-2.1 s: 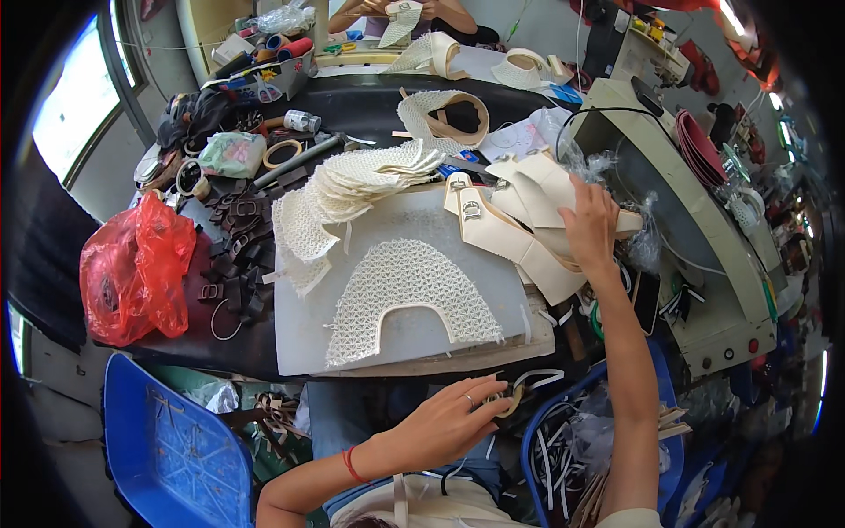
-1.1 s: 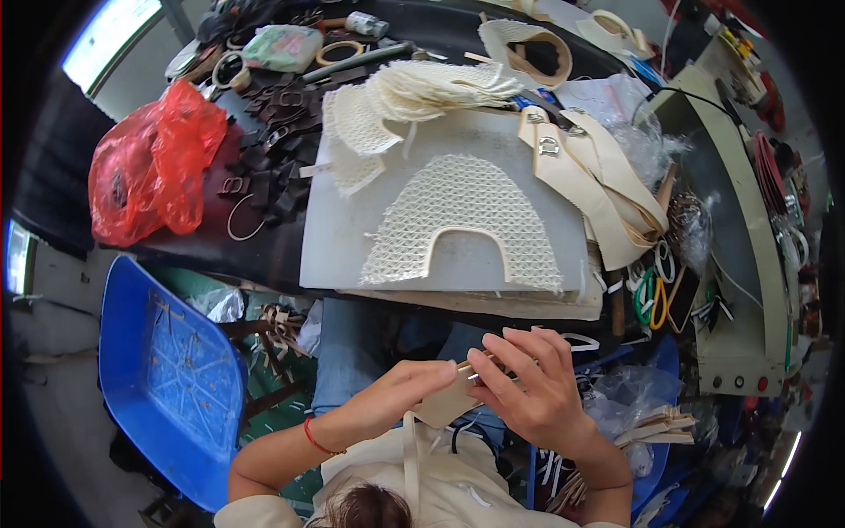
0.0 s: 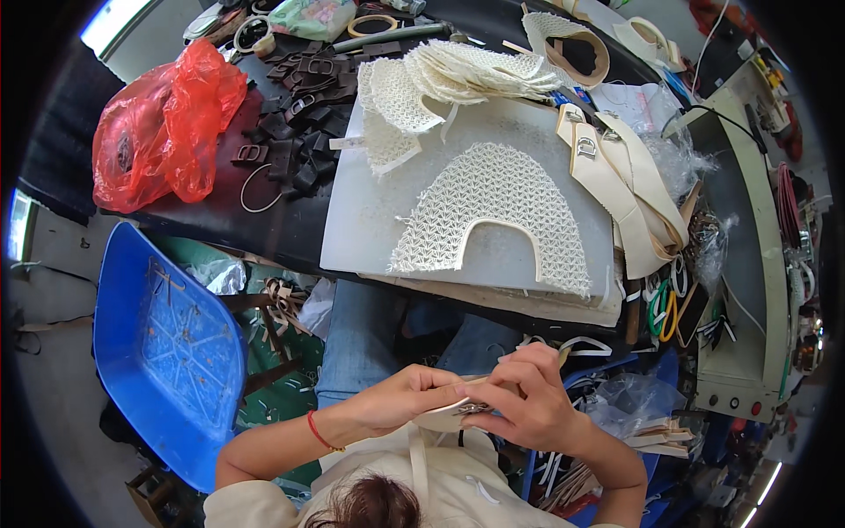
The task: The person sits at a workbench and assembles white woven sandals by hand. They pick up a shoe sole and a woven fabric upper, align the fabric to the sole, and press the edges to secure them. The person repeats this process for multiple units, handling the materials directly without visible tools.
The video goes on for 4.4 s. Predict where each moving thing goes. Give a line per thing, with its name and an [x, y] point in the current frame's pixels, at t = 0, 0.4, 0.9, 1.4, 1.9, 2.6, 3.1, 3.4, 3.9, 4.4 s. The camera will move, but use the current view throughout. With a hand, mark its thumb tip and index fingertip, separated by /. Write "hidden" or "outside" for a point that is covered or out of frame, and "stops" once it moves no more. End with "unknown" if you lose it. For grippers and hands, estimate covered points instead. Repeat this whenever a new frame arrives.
white woven sandal upper: [496, 183] [496, 183] [496, 183] [491, 199] [489, 244] [480, 250] [457, 249] [452, 245] [452, 235] [408, 229]
cream leather strap with buckle: [452, 413] [459, 397] [464, 360] [499, 387] [525, 409] [513, 407] [503, 402] [500, 399] [564, 420] [594, 197]
left hand: [465, 390]/[479, 403] [467, 393]/[478, 403] [425, 350]/[421, 337] [450, 283]/[439, 269] [486, 367]/[493, 338] [485, 391]/[486, 354] [476, 403]/[484, 364] [480, 398]/[486, 380] [522, 455]/[523, 437] [611, 395]/[632, 329]
right hand: [480, 413]/[478, 391] [466, 427]/[469, 421] [469, 366]/[474, 326] [534, 367]/[539, 344] [544, 388]/[556, 356] [522, 376]/[537, 347] [516, 373]/[511, 351] [510, 358]/[510, 340] [604, 473]/[620, 455] [700, 376]/[675, 336]

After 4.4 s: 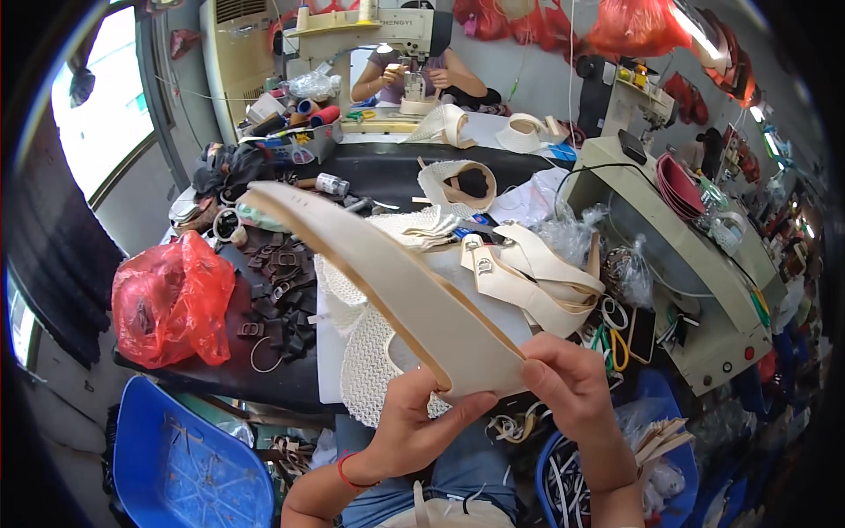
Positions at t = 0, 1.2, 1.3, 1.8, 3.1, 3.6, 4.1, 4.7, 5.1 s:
white woven sandal upper: [366, 363] [462, 388] [478, 384] [457, 384] [416, 363] [414, 379] [416, 378] [428, 353] [432, 348]
cream leather strap with buckle: [429, 317] [457, 331] [449, 271] [611, 296] [492, 480] [477, 445] [479, 446] [469, 454] [465, 458]
left hand: [488, 407]/[482, 368] [393, 322]/[399, 309] [346, 284]/[335, 268] [402, 342]/[382, 321] [434, 391]/[456, 391] [435, 392]/[445, 387] [446, 402]/[452, 393] [444, 442]/[430, 404] [436, 442]/[433, 412]
right hand: [528, 372]/[514, 361] [444, 292]/[441, 277] [483, 290]/[482, 274] [660, 317]/[656, 301] [501, 431]/[487, 419] [488, 403]/[501, 375] [486, 400]/[490, 381] [458, 407]/[476, 414] [457, 411]/[455, 409]

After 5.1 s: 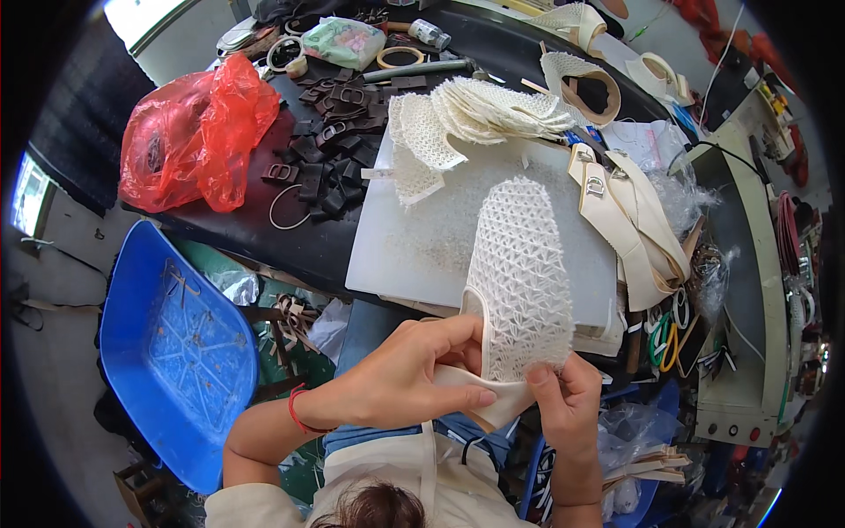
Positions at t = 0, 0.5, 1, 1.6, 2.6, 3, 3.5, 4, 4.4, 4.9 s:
white woven sandal upper: [520, 264] [501, 269] [528, 223] [592, 27] stops
cream leather strap with buckle: [486, 399] [430, 364] [423, 335] [621, 69] stops
white woven sandal upper: hidden hidden hidden [499, 102] [462, 336] [440, 348] [462, 355] [507, 341] [494, 331] [475, 339]
left hand: [493, 403]/[498, 355] [460, 389]/[462, 354] [489, 355]/[487, 307] [511, 125]/[518, 126] [532, 308]/[531, 300] [527, 319]/[525, 318] [510, 305]/[509, 302] [421, 254]/[402, 214] [428, 285]/[430, 269] [422, 293]/[427, 290]
right hand: [529, 365]/[522, 356] [524, 369]/[532, 320] [538, 367]/[568, 354] [624, 76]/[629, 67] [557, 310]/[568, 291] [552, 333]/[560, 313] [594, 330]/[603, 325] [576, 320]/[572, 303] [480, 269]/[490, 233] [446, 293]/[442, 276]

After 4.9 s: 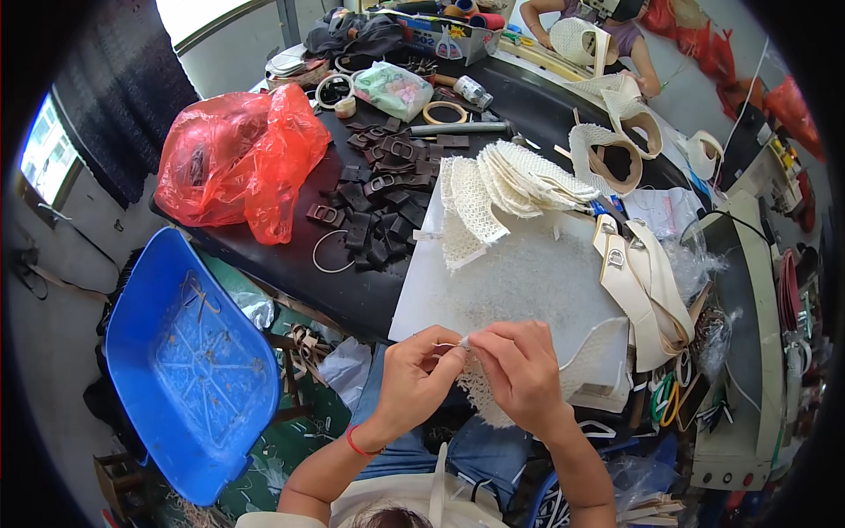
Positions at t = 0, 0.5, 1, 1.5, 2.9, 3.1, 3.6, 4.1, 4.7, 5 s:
white woven sandal upper: [499, 393] [478, 398] [463, 355] [549, 290] stops
cream leather strap with buckle: [635, 306] [635, 306] [635, 306] [630, 298] [504, 469] [499, 471] [516, 452] [513, 449] [517, 442] [521, 428]
left hand: [459, 351]/[463, 349] [467, 367]/[467, 366] [418, 310]/[422, 307] [605, 352]/[622, 339] [509, 441]/[528, 455] [514, 445]/[525, 462] [507, 442]/[518, 451] [511, 436]/[518, 454] [483, 454]/[486, 439] [474, 370]/[472, 350]
right hand: [482, 353]/[482, 339] [484, 368]/[488, 355] [609, 393]/[616, 388] [631, 332]/[653, 311] [524, 467]/[533, 439] [525, 464]/[527, 455] [510, 468]/[508, 470] [495, 470]/[489, 476] [527, 461]/[543, 413] [521, 440]/[523, 412]

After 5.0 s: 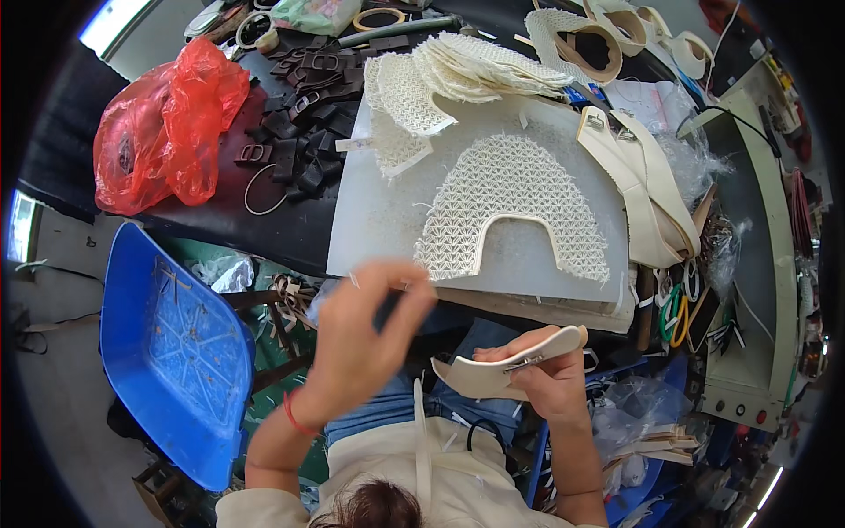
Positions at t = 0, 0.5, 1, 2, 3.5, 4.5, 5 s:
white woven sandal upper: [512, 176] [512, 213] [516, 222] [491, 238] [658, 276] [623, 189] [681, 197]
cream leather strap with buckle: [502, 368] [565, 382] [551, 370] [531, 373] [633, 224] [462, 280] [566, 331]
left hand: [433, 300]/[426, 274] [485, 330]/[491, 320] [507, 343]/[515, 330] [496, 390]/[506, 356] [627, 413]/[649, 363] [471, 358]/[499, 362] [542, 337]/[533, 295]
right hand: [505, 382]/[504, 347] [576, 377]/[583, 342] [556, 365]/[565, 340] [543, 369]/[549, 341] [673, 410]/[676, 366] [525, 284]/[507, 303] [596, 368]/[619, 338]

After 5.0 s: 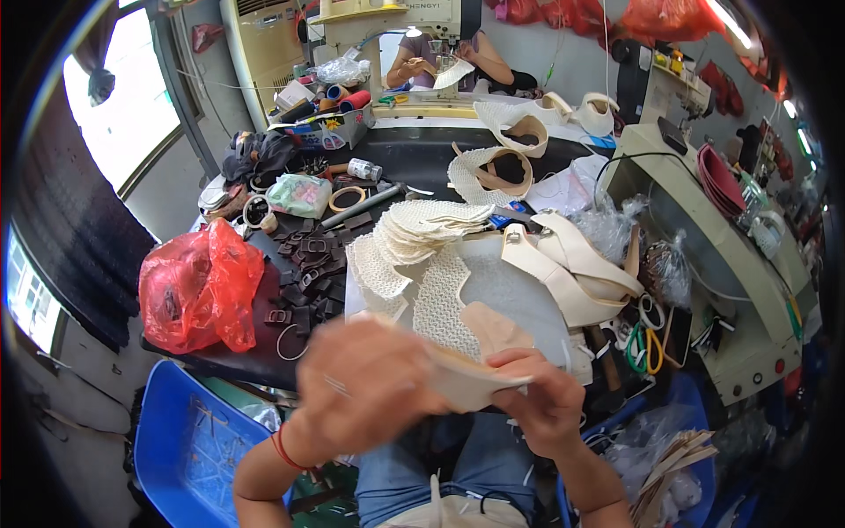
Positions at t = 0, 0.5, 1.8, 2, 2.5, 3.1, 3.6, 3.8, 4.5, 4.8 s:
white woven sandal upper: [441, 301] [477, 323] [396, 367] [407, 368] [405, 377] [404, 367] [409, 367] [410, 367] [405, 376] [404, 376]
cream leather strap with buckle: [462, 376] [531, 432] [454, 453] [457, 428] [460, 421] [460, 421] [440, 443] [437, 445] [435, 448] [434, 451]
left hand: [427, 372]/[415, 355] [465, 294]/[458, 280] [409, 387]/[434, 389] [422, 384]/[451, 395] [423, 393]/[445, 392] [451, 427]/[423, 389] [442, 445]/[405, 417] [440, 448]/[407, 420] [438, 453]/[424, 435] [436, 456]/[419, 437]
right hand: [500, 395]/[504, 373] [620, 413]/[611, 415] [481, 433]/[468, 417] [478, 412]/[485, 392] [483, 399]/[493, 370] [485, 392]/[489, 377] [454, 404]/[475, 419] [455, 409]/[478, 421] [448, 420]/[444, 414] [444, 428]/[435, 417]

